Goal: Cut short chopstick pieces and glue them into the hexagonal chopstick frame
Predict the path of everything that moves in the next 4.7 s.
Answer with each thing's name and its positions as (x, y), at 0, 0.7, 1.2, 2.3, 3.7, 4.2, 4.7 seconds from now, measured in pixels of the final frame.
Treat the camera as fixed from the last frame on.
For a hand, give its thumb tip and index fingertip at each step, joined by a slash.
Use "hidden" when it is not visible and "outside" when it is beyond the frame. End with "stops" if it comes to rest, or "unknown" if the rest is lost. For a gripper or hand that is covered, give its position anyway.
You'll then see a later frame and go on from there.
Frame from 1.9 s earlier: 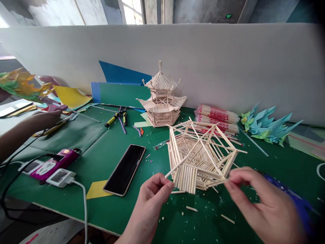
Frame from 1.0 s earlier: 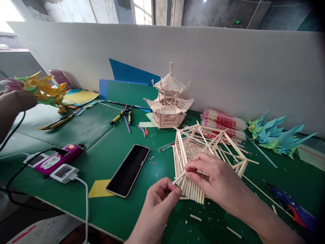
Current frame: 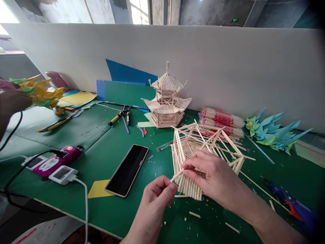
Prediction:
short chopstick piece: (233, 228) (233, 228) (233, 228) (233, 228) hidden (172, 188) (175, 185)
left hand: (177, 182)/(174, 196) (182, 184)/(176, 193) (179, 181)/(178, 195) (204, 233)/(208, 232) unknown
right hand: (188, 169)/(183, 171) (188, 170)/(183, 171) (190, 167)/(185, 171) (260, 243)/outside unknown

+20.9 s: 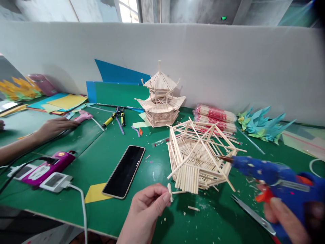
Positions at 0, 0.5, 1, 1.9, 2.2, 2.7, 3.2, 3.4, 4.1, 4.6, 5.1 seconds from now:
short chopstick piece: (170, 192) (171, 192) (174, 187) (179, 176) (179, 175) hidden hidden hidden (174, 181) hidden hidden
left hand: (173, 193)/(171, 201) (172, 194)/(171, 202) (177, 189)/(175, 198) (175, 177)/(176, 189) (176, 178)/(175, 190) (176, 178)/(174, 190) (177, 175)/(175, 187) (177, 172)/(175, 183) (173, 183)/(175, 190) (172, 179)/(169, 190) (173, 178)/(169, 189)

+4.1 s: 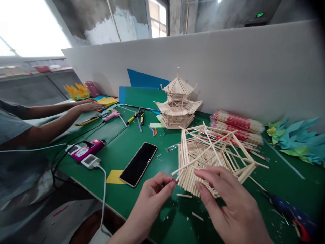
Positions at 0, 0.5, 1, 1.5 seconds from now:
left hand: (176, 180)/(178, 187) (177, 176)/(173, 185) stops
right hand: (203, 185)/(195, 174) (187, 170)/(182, 169) (186, 170)/(182, 171) (189, 167)/(185, 167)

